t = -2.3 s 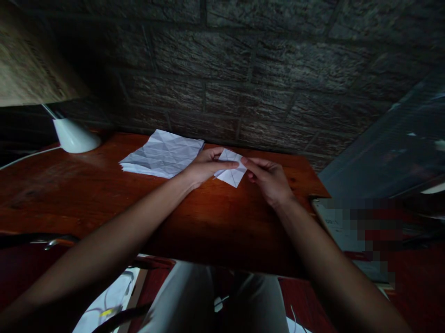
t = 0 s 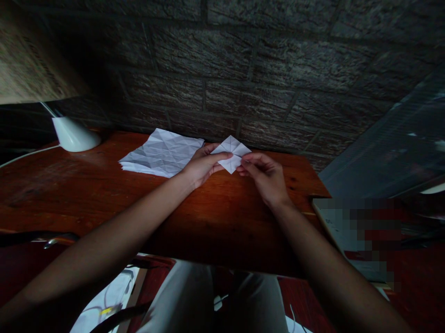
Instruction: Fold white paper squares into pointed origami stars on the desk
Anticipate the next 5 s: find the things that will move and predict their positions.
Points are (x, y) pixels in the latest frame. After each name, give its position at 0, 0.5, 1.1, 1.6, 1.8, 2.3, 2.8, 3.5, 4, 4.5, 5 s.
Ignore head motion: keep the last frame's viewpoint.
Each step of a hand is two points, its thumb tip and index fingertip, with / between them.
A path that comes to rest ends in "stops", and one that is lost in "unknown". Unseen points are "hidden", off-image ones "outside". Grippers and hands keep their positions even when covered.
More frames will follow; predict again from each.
left hand: (235, 154)/(231, 147) (233, 151)/(227, 146) (240, 158)/(235, 148) (238, 154)/(233, 152) (239, 155)/(232, 152) (239, 158)/(235, 151) (240, 158)/(236, 152) (238, 156)/(235, 152) (235, 155)/(234, 151) (241, 161)/(239, 152) (242, 160)/(238, 153)

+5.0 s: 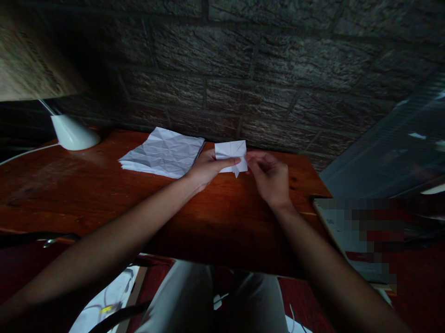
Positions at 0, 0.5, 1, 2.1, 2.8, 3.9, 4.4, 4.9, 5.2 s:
white origami star: (232, 156) (230, 155) (230, 155) (235, 153) (237, 154) stops
right hand: (245, 156)/(243, 155) (242, 157)/(243, 156) (243, 156)/(243, 156) (241, 157)/(241, 161) (243, 156)/(242, 160) (245, 155)/(248, 167) (244, 157)/(246, 166) (241, 155)/(240, 161) (239, 157)/(239, 163)

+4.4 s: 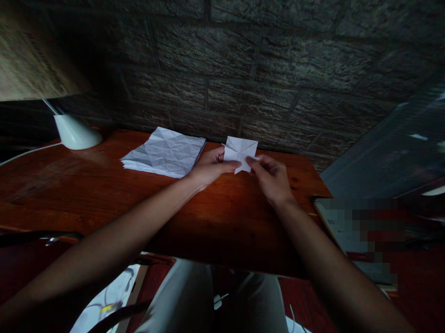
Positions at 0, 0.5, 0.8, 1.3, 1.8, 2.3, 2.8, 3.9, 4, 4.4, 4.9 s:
white origami star: (241, 154) (242, 156) (241, 154) (236, 154) (234, 153) (235, 155) (234, 154) (238, 158) (235, 160) (234, 162) (236, 164)
left hand: (245, 164)/(242, 154) (245, 167)/(243, 156) (244, 155)/(240, 152) (243, 154)/(237, 149) (243, 156)/(238, 151) (243, 158)/(237, 153) (242, 157)/(237, 152) (242, 158)/(239, 147) (243, 160)/(238, 150) (239, 157)/(236, 147) (241, 154)/(240, 155)
right hand: (245, 157)/(248, 166) (242, 156)/(241, 161) (241, 157)/(241, 163) (242, 156)/(246, 169) (240, 158)/(242, 169) (240, 158)/(245, 172) (241, 159)/(243, 171) (241, 162)/(243, 152) (241, 161)/(245, 149) (241, 159)/(241, 158) (240, 161)/(247, 152)

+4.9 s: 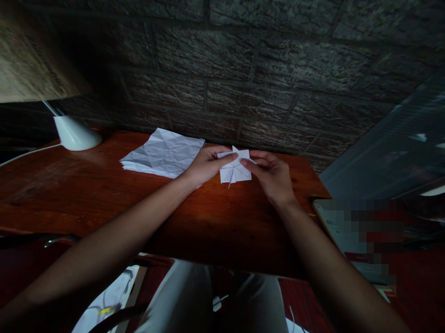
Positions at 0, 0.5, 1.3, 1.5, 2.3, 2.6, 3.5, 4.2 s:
white origami star: (235, 166) (237, 166) (238, 168) (239, 169) (239, 166) (231, 153) stops
left hand: (240, 155)/(239, 156) (241, 164)/(240, 157) (239, 155)/(237, 159) (241, 158)/(240, 159) (244, 165)/(243, 159) (235, 153)/(232, 148) (243, 162)/(240, 152) (242, 161)/(236, 149)
right hand: (239, 162)/(246, 153) (242, 160)/(246, 153) (243, 162)/(248, 153) (243, 162)/(248, 153) (245, 158)/(254, 148) (232, 171)/(247, 157) (245, 158)/(242, 159) (240, 161)/(241, 159)

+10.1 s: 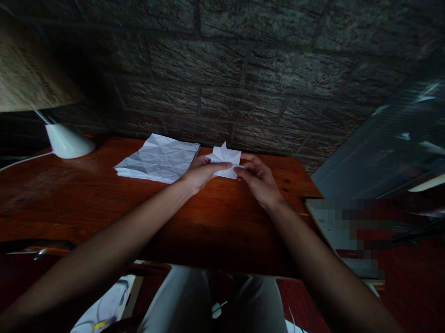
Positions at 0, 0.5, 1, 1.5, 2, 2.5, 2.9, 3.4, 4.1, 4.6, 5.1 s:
left hand: (235, 165)/(231, 159) (237, 166)/(232, 159) (235, 166)/(232, 158) (234, 164)/(232, 153) (230, 163)/(226, 151) (229, 161)/(226, 153) (228, 161)/(224, 152) (231, 161)/(228, 154) (231, 165)/(229, 152) (232, 169)/(230, 158) (233, 166)/(230, 159)
right hand: (231, 166)/(235, 157) (233, 165)/(237, 173) (233, 162)/(235, 171) (233, 163)/(235, 171) (234, 164)/(245, 156) (234, 166)/(237, 164) (233, 170)/(234, 167) stops

